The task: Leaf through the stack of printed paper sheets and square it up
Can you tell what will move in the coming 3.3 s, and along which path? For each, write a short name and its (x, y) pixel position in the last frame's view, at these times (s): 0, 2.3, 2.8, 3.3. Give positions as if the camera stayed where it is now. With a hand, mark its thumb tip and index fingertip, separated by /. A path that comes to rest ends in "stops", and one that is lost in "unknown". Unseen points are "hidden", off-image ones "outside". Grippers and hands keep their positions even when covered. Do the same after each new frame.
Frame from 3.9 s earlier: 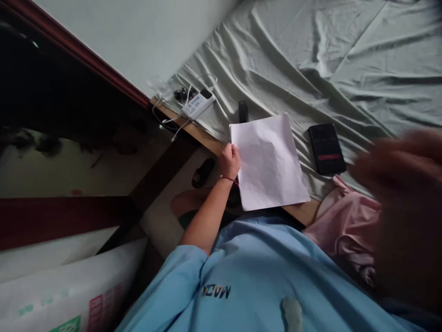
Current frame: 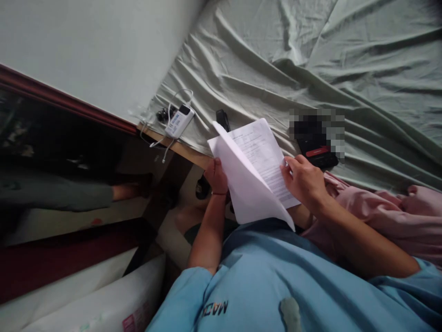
stack of white printed paper sheets: (254, 172) (239, 179) (239, 177) (246, 175)
right hand: (283, 166)/(284, 164) (269, 248)/(253, 237) (262, 233)/(246, 220) (281, 169)/(284, 154)

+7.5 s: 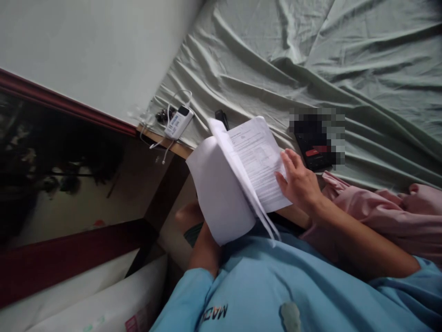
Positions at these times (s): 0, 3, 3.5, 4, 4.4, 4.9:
stack of white printed paper sheets: (247, 175) (245, 173) (251, 185) (250, 186) (258, 190) (257, 185)
right hand: (277, 173)/(278, 154) (274, 176)/(269, 176) (281, 168)/(275, 168) (282, 165)/(274, 155) (281, 165)/(274, 168) (281, 163)/(274, 164)

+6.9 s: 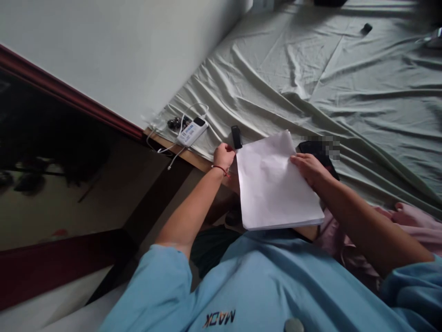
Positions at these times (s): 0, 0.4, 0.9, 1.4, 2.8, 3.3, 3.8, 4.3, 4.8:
stack of white printed paper sheets: (276, 183) (275, 181) (276, 184) (272, 196) (278, 188) (273, 184) stops
right hand: (288, 160)/(288, 161) (286, 157)/(288, 161) (289, 163)/(288, 165) (296, 175)/(291, 174) (303, 169)/(298, 175) (303, 176)/(301, 178) (301, 182)/(304, 182) (303, 181)/(305, 180) (302, 182)/(306, 183)

